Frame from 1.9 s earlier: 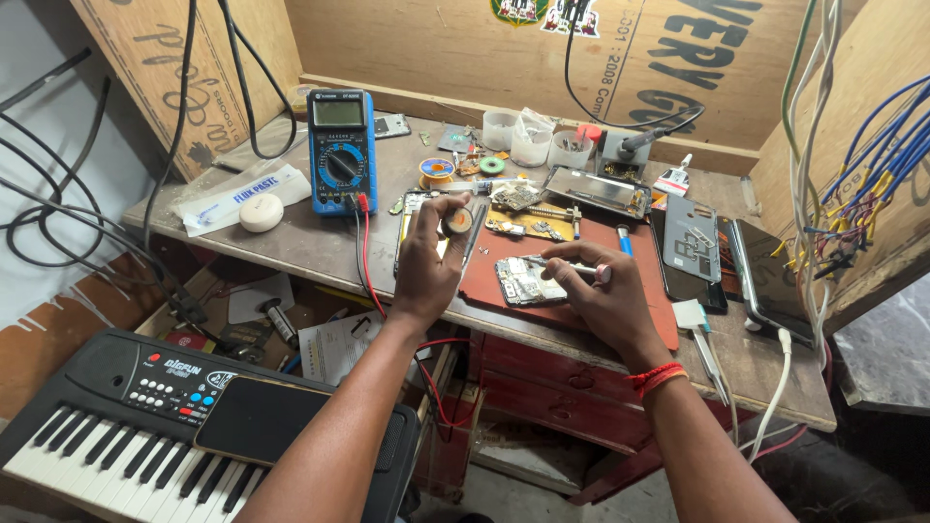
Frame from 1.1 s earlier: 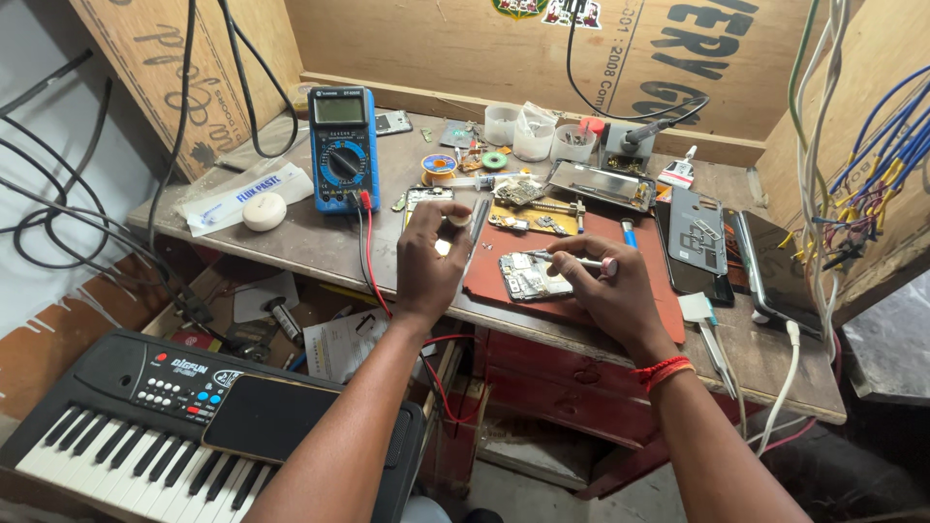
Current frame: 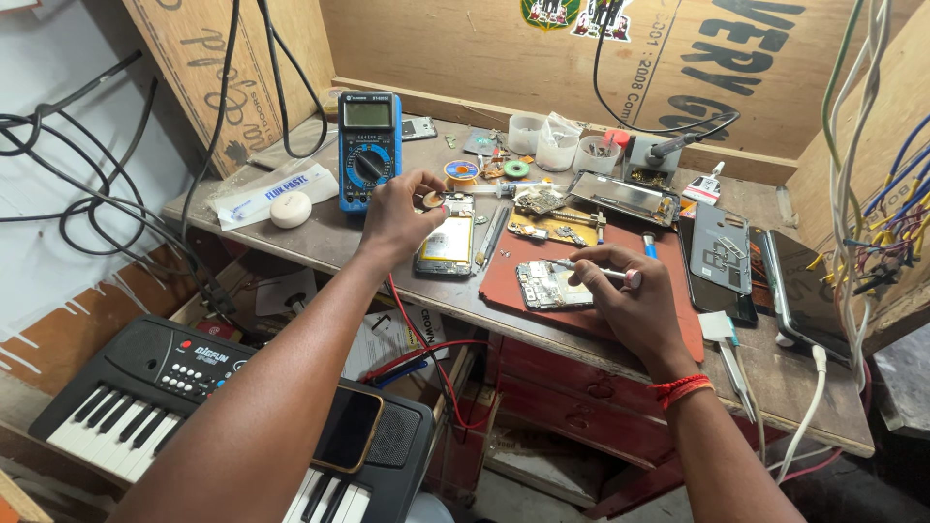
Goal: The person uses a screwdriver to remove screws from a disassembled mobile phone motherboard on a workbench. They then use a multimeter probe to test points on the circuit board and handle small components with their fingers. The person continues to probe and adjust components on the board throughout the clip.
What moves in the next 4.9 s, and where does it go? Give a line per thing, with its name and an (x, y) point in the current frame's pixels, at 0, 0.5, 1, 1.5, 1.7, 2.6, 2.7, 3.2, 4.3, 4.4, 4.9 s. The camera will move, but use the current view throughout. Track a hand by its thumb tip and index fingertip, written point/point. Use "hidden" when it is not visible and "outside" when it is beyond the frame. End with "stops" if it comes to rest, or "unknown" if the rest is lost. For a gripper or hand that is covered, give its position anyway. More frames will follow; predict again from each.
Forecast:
small copper wire spool: (432, 199) (437, 202) hidden hidden hidden (487, 199) stops
silver precision screwdriver with pink cap: (600, 272) (600, 270) (593, 275) (594, 273) (608, 267) (670, 235) (671, 237) (678, 240) (599, 240) (595, 241) (586, 235)
left hand: (442, 209)/(439, 189) (450, 210)/(444, 196) (488, 192)/(481, 183) (479, 203)/(483, 191) (481, 197)/(484, 176) (557, 319)/(537, 240) (556, 312)/(537, 243) (551, 326)/(548, 259) (546, 314)/(537, 236) stops
right hand: (580, 265)/(573, 261) (581, 265)/(574, 260) (575, 267)/(570, 263) (576, 265)/(570, 261) (585, 258)/(581, 253) (650, 229)/(640, 252) (661, 229)/(644, 251) (666, 231)/(646, 250) (566, 244)/(579, 248) (565, 255)/(582, 249) (558, 268)/(579, 251)

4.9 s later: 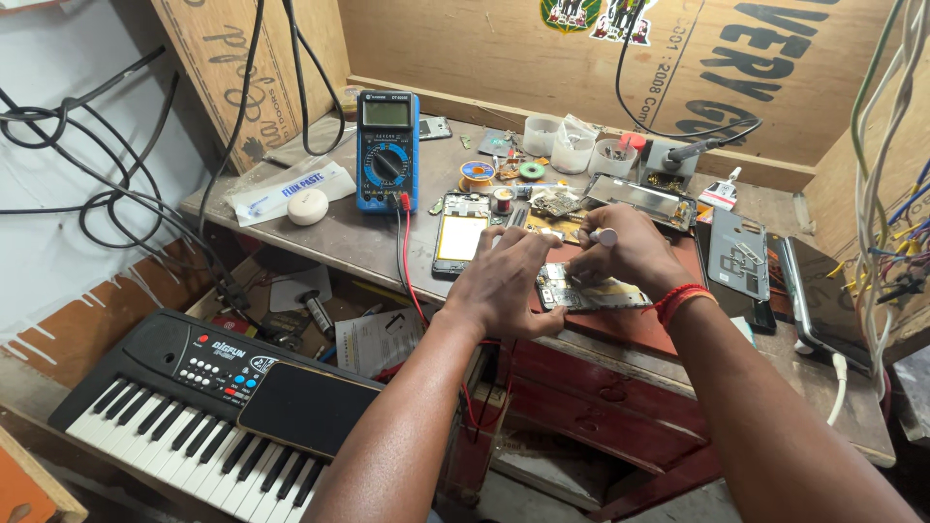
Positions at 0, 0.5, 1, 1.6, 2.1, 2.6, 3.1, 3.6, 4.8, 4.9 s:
silver precision screwdriver with pink cap: (599, 238) (604, 231) (593, 232) (556, 240) (581, 233) (596, 232) (583, 237) (568, 238) (685, 295) (682, 291)
right hand: (570, 270)/(591, 254) (577, 264)/(589, 246) (576, 266)/(590, 247) (574, 266)/(576, 237) (575, 271)/(603, 241) (579, 269)/(600, 247) (575, 270)/(590, 247) (576, 267)/(587, 248) (701, 256)/(638, 254) (697, 260)/(631, 263)

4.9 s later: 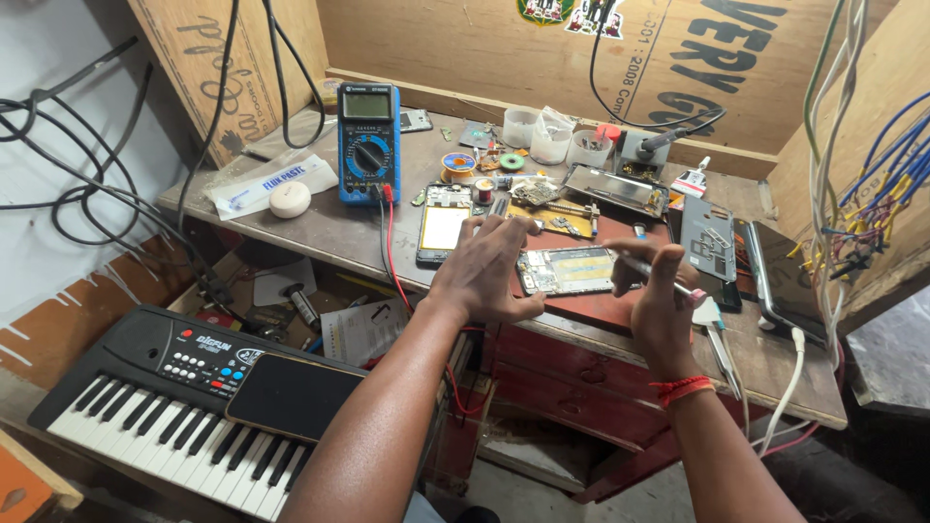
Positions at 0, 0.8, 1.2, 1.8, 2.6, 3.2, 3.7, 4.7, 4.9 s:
silver precision screwdriver with pink cap: (657, 275) (621, 264) (616, 268) (614, 261) (614, 261) (610, 260) (617, 251) (611, 273) (611, 273)
left hand: (539, 299)/(534, 230) (539, 299)/(533, 228) (541, 300)/(536, 226) (540, 300)/(534, 228) (539, 300)/(535, 226) (538, 299)/(535, 227) (537, 299)/(535, 230) (546, 297)/(540, 286) (543, 294)/(538, 290)
right hand: (670, 245)/(608, 250) (601, 263)/(594, 261) (604, 266)/(599, 265) (606, 252)/(597, 265) (606, 250)/(597, 270) (602, 251)/(594, 267) (611, 244)/(595, 252) (585, 260)/(591, 250) (584, 260)/(591, 250)

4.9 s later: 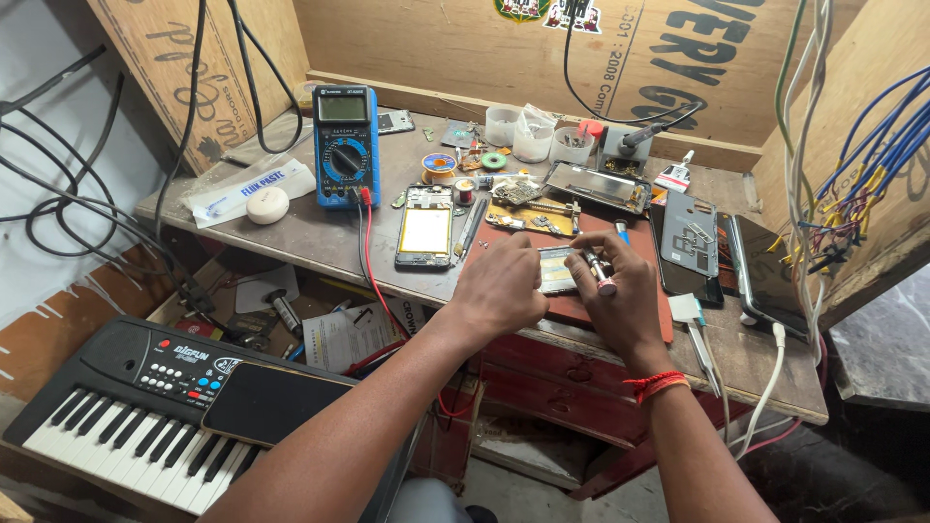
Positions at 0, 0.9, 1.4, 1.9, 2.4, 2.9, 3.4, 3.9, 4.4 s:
left hand: (530, 294)/(525, 290) (530, 291)/(527, 273) (528, 297)/(524, 278) (524, 305)/(530, 280) (517, 291)/(513, 246) stops
right hand: (570, 258)/(576, 248) (570, 259)/(576, 249) (575, 254)/(576, 246) (580, 253)/(578, 246) (596, 262)/(580, 272) (591, 260)/(580, 274) stops

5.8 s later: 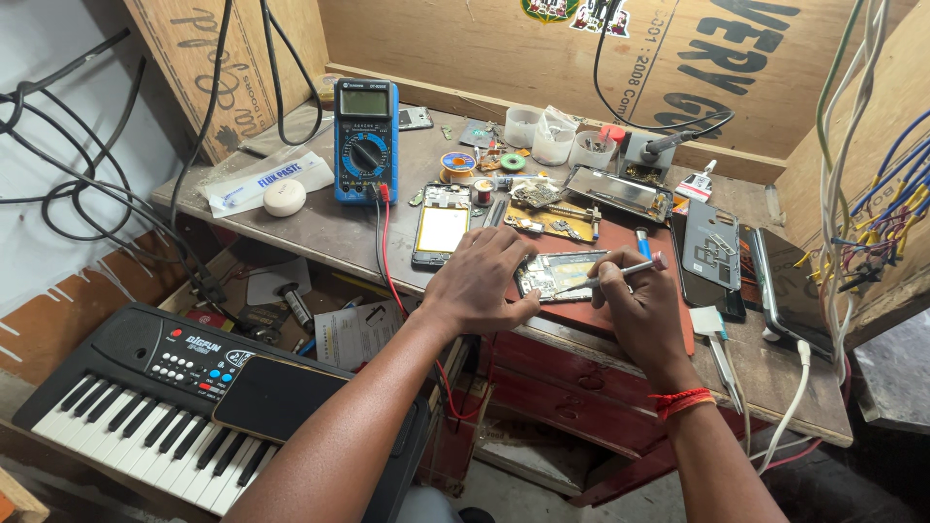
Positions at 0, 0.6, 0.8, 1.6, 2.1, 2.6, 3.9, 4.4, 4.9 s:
silver precision screwdriver with pink cap: (610, 276) (627, 270) (656, 256) (732, 284) (722, 282) (718, 282) (693, 295) (689, 298) (623, 243)
opened phone chassis with motherboard: (568, 276) (569, 276) (572, 275) (577, 276) (576, 278) (567, 275) (566, 292) stops
left hand: (535, 297)/(527, 254) (534, 297)/(527, 252) (534, 302)/(529, 248) (536, 301)/(522, 233) (543, 308)/(526, 230) (524, 296)/(519, 219) (529, 318)/(521, 225) (529, 322)/(518, 231) (530, 309)/(512, 221)
right hand: (606, 267)/(594, 282) (616, 260)/(600, 272) (638, 245)/(623, 242) (741, 253)/(721, 258) (711, 246)/(703, 243) (707, 251)/(696, 248) (671, 261)/(666, 262) (659, 266)/(662, 262) (587, 241)/(602, 235)

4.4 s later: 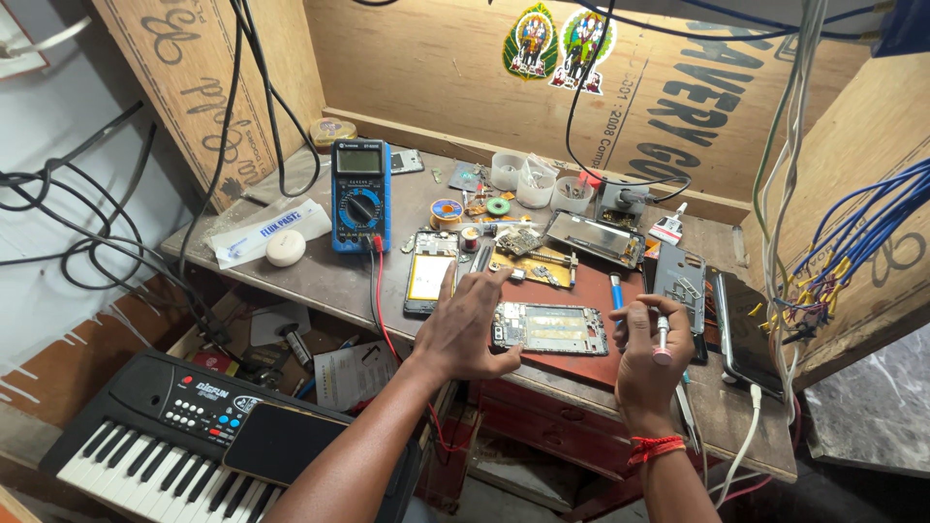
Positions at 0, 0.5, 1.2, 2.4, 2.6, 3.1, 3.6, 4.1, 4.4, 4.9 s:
silver precision screwdriver with pink cap: (663, 333) (603, 278) (523, 274) (532, 278) (534, 274) (578, 282) (569, 318) (567, 314) (579, 307) (588, 328)
small dark phone component: hidden hidden hidden hidden hidden (542, 281) (526, 302) stops
left hand: (516, 353)/(505, 268) (516, 342)/(498, 260) (516, 340)/(499, 267) (519, 338)/(502, 268) (520, 338)/(503, 272) (523, 324)/(501, 270) (523, 325)/(516, 280) (524, 333)/(527, 291) (527, 330)/(522, 286) (527, 327)/(512, 291)
right hand: (635, 303)/(638, 298) (570, 276)/(583, 270) (516, 282)/(517, 259) (520, 278)/(531, 259) (515, 273)/(534, 254) (551, 278)/(566, 276) (542, 317)/(558, 308) (534, 311)/(552, 309) (559, 294)/(563, 297) (548, 315)/(556, 296)

